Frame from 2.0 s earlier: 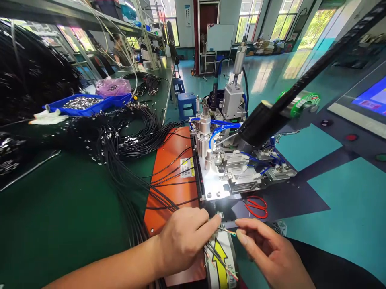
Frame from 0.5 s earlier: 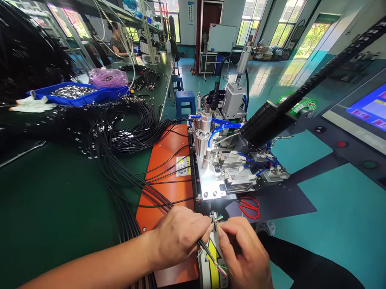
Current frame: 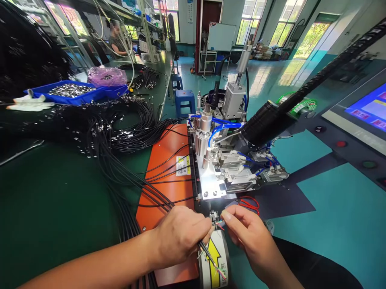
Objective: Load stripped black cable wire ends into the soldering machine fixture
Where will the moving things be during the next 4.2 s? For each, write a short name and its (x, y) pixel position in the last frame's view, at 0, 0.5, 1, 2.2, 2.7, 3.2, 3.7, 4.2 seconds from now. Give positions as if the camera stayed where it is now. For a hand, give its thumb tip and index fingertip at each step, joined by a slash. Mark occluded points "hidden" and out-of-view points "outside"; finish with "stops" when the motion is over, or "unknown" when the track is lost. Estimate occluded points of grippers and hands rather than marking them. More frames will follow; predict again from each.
left hand: (209, 232)/(203, 239) (204, 228)/(211, 227) (204, 223)/(211, 221) (204, 221)/(210, 220) (204, 222)/(209, 222) (204, 221)/(209, 222) (202, 220)/(204, 227) (203, 219)/(206, 225)
right hand: (223, 211)/(225, 227) (221, 212)/(224, 227) (219, 208)/(219, 220) (219, 209)/(218, 221) (223, 214)/(222, 224) (221, 215)/(221, 227) (222, 212)/(215, 214) (221, 210)/(218, 216)

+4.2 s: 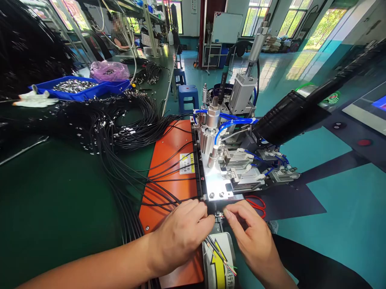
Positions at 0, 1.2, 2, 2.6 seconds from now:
bunch of black cables with stripped ends: (169, 197) (162, 206) (164, 206) (167, 210)
left hand: (208, 221)/(211, 227) (193, 246)/(208, 221) (203, 244)/(218, 229) (212, 247)/(224, 237)
right hand: (227, 211)/(224, 217) (206, 272)/(200, 269) (219, 272)/(211, 262) (234, 246)/(233, 237)

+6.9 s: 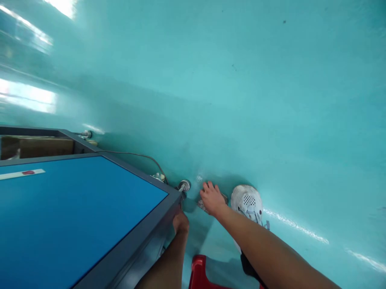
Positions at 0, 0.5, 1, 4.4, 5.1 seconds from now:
grey foot pedal: hidden (200, 192) (199, 166) hidden hidden
left hand: (184, 206)/(180, 204) (201, 205)/(198, 203) (201, 183)/(196, 180) unknown
right hand: (201, 200)/(199, 192) (211, 207)/(211, 199) (212, 210)/(209, 201) unknown

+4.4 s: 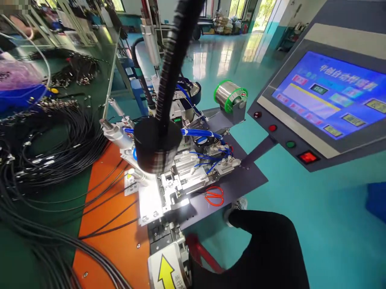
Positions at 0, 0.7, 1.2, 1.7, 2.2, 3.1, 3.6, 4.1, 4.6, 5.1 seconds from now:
bunch of black cables with stripped ends: (90, 257) (88, 233) (104, 228) (120, 224) (125, 227) (130, 223) stops

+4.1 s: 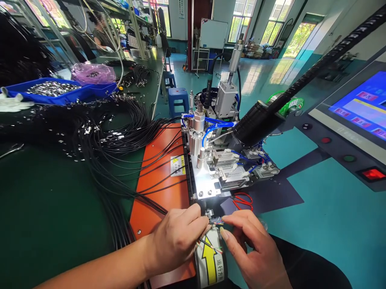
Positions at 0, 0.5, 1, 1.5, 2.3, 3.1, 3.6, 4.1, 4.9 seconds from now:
right hand: (227, 231)/(222, 224) (226, 233)/(219, 225) (224, 236)/(216, 220) (228, 234)/(221, 219) (221, 229)/(218, 230) (219, 224)/(216, 233) (224, 223)/(223, 229) (215, 224)/(215, 230) (215, 226)/(215, 226)

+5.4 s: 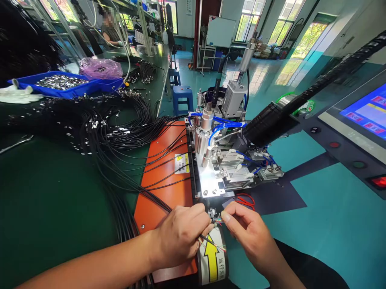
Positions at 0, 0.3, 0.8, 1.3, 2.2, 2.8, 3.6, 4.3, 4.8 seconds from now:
left hand: (210, 226)/(205, 233) (210, 224)/(211, 225) (196, 220)/(210, 218) (195, 219)/(208, 217) (197, 219)/(207, 217) (197, 220)/(208, 217) (198, 219)/(208, 217) (198, 219)/(210, 215) (200, 220)/(210, 215)
right hand: (222, 213)/(228, 229) (223, 211)/(225, 226) (220, 207)/(218, 218) (219, 207)/(218, 217) (219, 208)/(218, 218) (218, 206)/(217, 218) (219, 206)/(218, 218) (219, 207)/(217, 218) (221, 214)/(219, 225)

